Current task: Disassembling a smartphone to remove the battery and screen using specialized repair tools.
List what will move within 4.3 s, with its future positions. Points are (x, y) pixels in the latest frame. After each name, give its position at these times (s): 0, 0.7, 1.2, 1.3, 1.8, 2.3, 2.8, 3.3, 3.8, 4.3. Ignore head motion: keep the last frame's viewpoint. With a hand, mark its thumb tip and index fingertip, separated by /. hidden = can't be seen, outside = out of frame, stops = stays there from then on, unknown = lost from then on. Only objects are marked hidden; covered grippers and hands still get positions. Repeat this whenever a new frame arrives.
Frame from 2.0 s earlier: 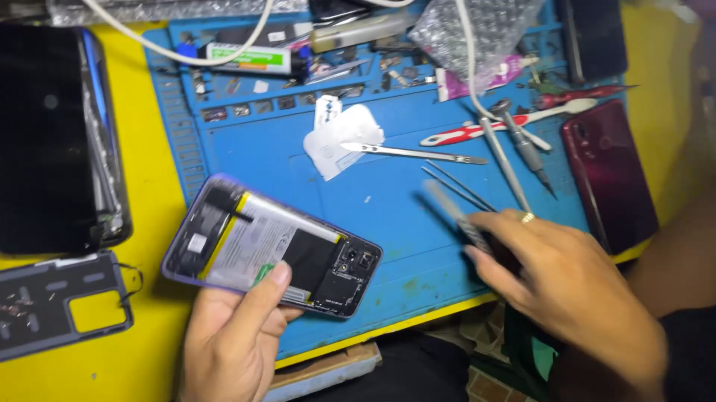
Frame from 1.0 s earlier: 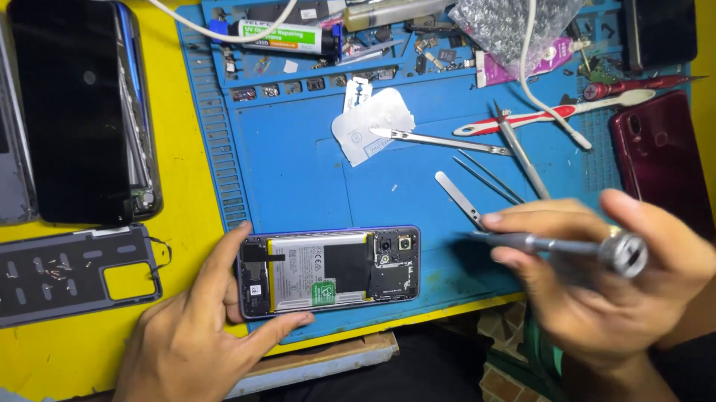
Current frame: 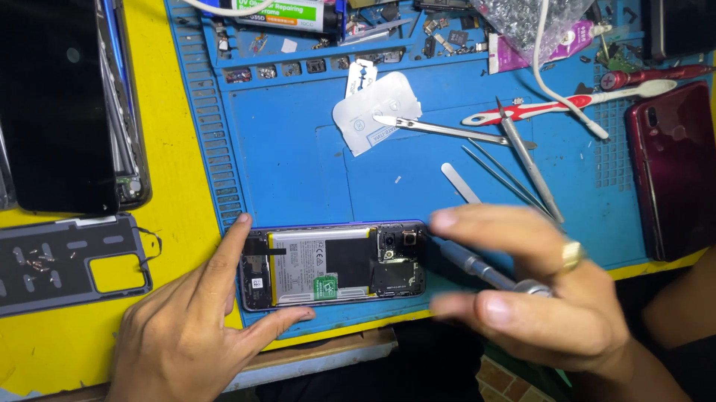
silver tweezers with perforated grip: (468, 194) (468, 194) (468, 194) (468, 194) (468, 194) (468, 194) (468, 194) (574, 251) (543, 219) (541, 222)
gray precision screwdriver: (487, 271) (494, 255) (499, 263) (489, 274) (491, 259) (568, 216) (511, 168) (508, 177) stops
left hand: (305, 311)/(244, 220) (320, 240)/(299, 192) (346, 208)/(339, 175) (343, 208)/(336, 175) (341, 204)/(334, 174) (337, 208)/(334, 179) (378, 307)/(378, 222) (373, 307)/(382, 220) (376, 301)/(391, 224) (378, 297)/(392, 224)
right hand: (441, 297)/(480, 299) (593, 256)/(511, 271) (534, 253)/(558, 254) (475, 331)/(512, 307) (491, 276)/(531, 282) (552, 224)/(645, 167) (493, 229)/(505, 182) (507, 240)/(526, 219) (491, 231)/(512, 213) (487, 241)/(497, 221)

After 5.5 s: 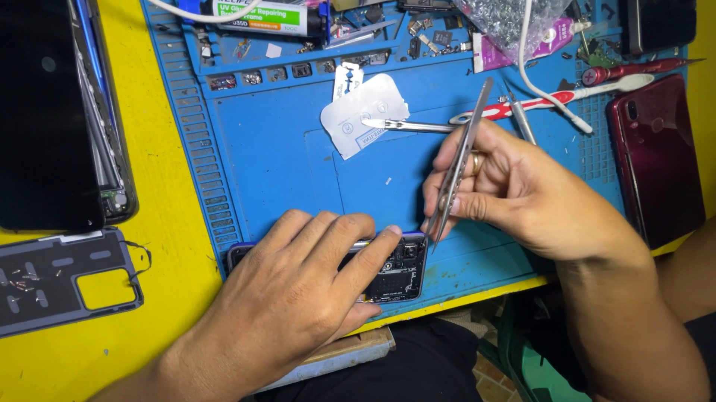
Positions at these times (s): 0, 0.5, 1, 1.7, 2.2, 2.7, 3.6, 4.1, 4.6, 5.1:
purple smartphone with exposed battery: (331, 274) (334, 273) (340, 269) (288, 325) (288, 325) (298, 317) (259, 155) hidden hidden hidden
silver tweezers with perforated grip: (456, 170) (437, 165) (620, 204) hidden hidden (592, 142) stops
left hand: (377, 307)/(394, 233) (377, 310)/(393, 234) (383, 322)/(382, 224) (468, 261)/(448, 274) (47, 309)/(23, 283) (279, 319)/(282, 258) (221, 109)/(287, 104) unknown
right hand: (446, 204)/(440, 172) (434, 204)/(409, 165) (545, 235)/(561, 215) unknown

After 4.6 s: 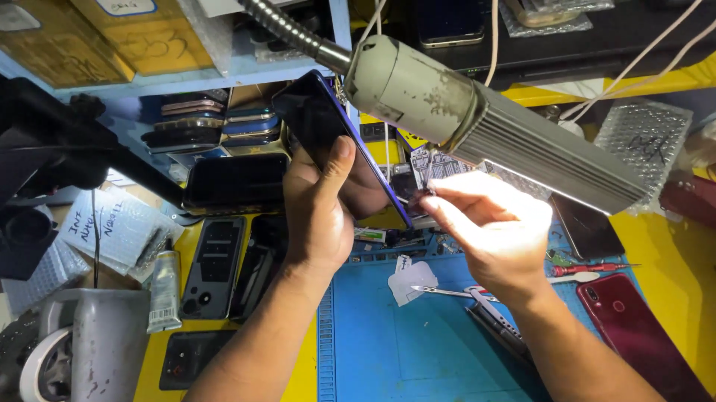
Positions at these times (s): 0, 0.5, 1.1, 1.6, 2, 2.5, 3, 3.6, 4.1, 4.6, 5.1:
purple smartphone with exposed battery: (341, 151) (365, 147) (329, 185) (339, 275) (311, 269) (320, 274) (361, 283) (321, 267) (340, 278) (349, 283) (355, 285)
hanging keychain with SIM ejector pin: (423, 195) (430, 183) (445, 166) stops
left hand: (346, 143)/(352, 137) (361, 144)/(356, 133) (339, 192)/(328, 191) (356, 269)/(349, 276) (340, 255)/(332, 266) (349, 261)/(342, 269) (389, 291)/(371, 284) (345, 259)/(335, 264) (367, 279)/(358, 278) (374, 290)/(364, 277) (373, 290)/(367, 283)
right hand: (425, 206)/(434, 188) (429, 207)/(441, 195) (444, 247)/(453, 221) (492, 326)/(479, 311) (433, 314)/(426, 310) (412, 311)/(403, 305) (404, 332)/(404, 335) (389, 330)/(388, 329) (390, 338)/(384, 333) (394, 345)/(387, 333) (391, 336)/(393, 338)

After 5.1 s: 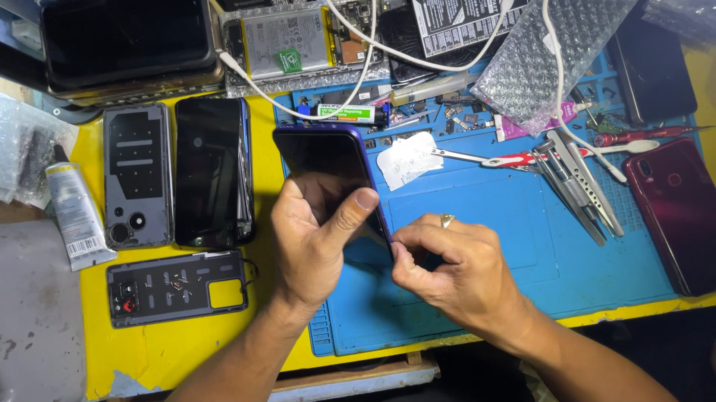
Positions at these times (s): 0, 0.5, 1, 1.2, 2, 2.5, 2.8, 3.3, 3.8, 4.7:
purple smartphone with exposed battery: (336, 190) (349, 195) (366, 207) (380, 216) (394, 229) (374, 221) (381, 248) (389, 267) (393, 265) (404, 286)
left hand: (364, 192)/(354, 183) (375, 198)/(366, 188) (386, 208)/(378, 192) (402, 220)/(392, 203) (434, 261)/(398, 218) (407, 251)/(342, 222) (392, 272)/(348, 241) (395, 285)/(353, 262) (355, 281)/(360, 258) (412, 309)/(408, 285)
right hand: (392, 248)/(395, 251) (399, 241)/(400, 244) (408, 232)/(407, 228) (421, 227)/(427, 152) (453, 213)/(443, 190) (442, 220)/(434, 200) (440, 255)/(405, 200) (439, 264)/(404, 234) (476, 261)/(464, 245) (468, 301)/(449, 283)

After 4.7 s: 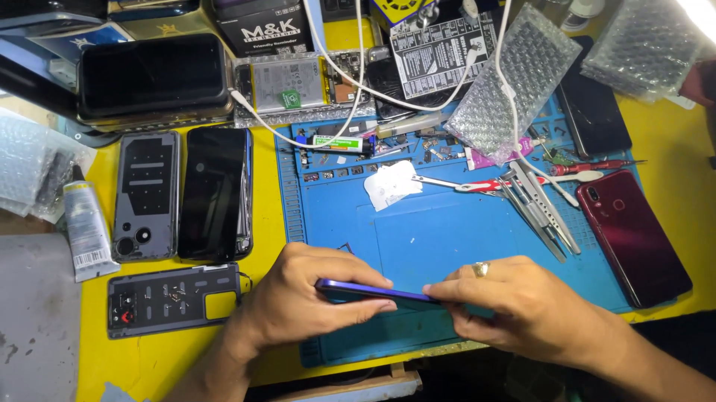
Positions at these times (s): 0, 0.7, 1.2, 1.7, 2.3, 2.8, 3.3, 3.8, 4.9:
purple smartphone with exposed battery: (386, 294) (388, 300) (387, 306) (380, 309) (376, 311) (352, 302) (336, 209) (357, 223) (375, 221)
left hand: (392, 312)/(389, 291) (397, 317)/(394, 297) (389, 310)/(388, 306) (388, 312)/(356, 320) (387, 331)/(388, 310) (351, 324)/(349, 277) (362, 263)/(283, 143) (372, 280)/(303, 148) (382, 254)/(336, 171)
right hand: (444, 310)/(426, 292) (411, 305)/(417, 298) (391, 305)/(396, 299) (367, 309)/(384, 302) (410, 341)/(376, 292) (414, 333)/(369, 286) (372, 287)/(360, 224) (386, 310)/(372, 229) (421, 224)/(416, 196)

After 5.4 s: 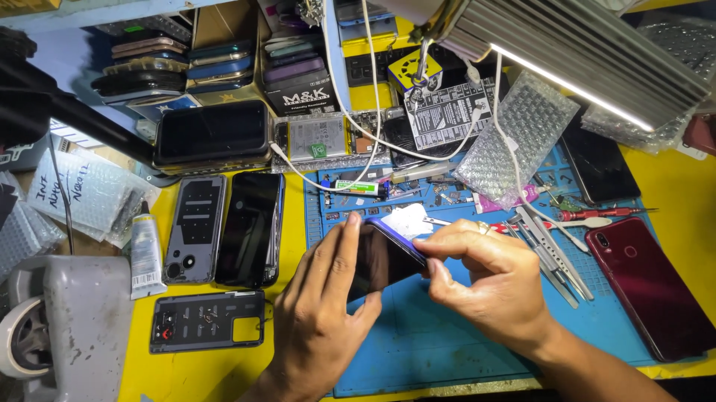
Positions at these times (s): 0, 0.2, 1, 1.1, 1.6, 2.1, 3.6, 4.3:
purple smartphone with exposed battery: (383, 259) (382, 266) (376, 273) (376, 274) (373, 277) (389, 262) (375, 284) (378, 265)
left hand: (359, 278)/(354, 220) (348, 274)/(379, 231) (356, 277)/(391, 241) (360, 275)/(393, 243) (376, 283)/(406, 251) (370, 277)/(377, 225) (359, 316)/(384, 225) (392, 322)/(375, 221)
right hand: (425, 261)/(418, 246) (424, 276)/(405, 230) (423, 262)/(409, 244) (424, 262)/(411, 247) (435, 268)/(420, 260) (436, 279)/(417, 229) (390, 305)/(398, 272) (399, 300)/(399, 287)

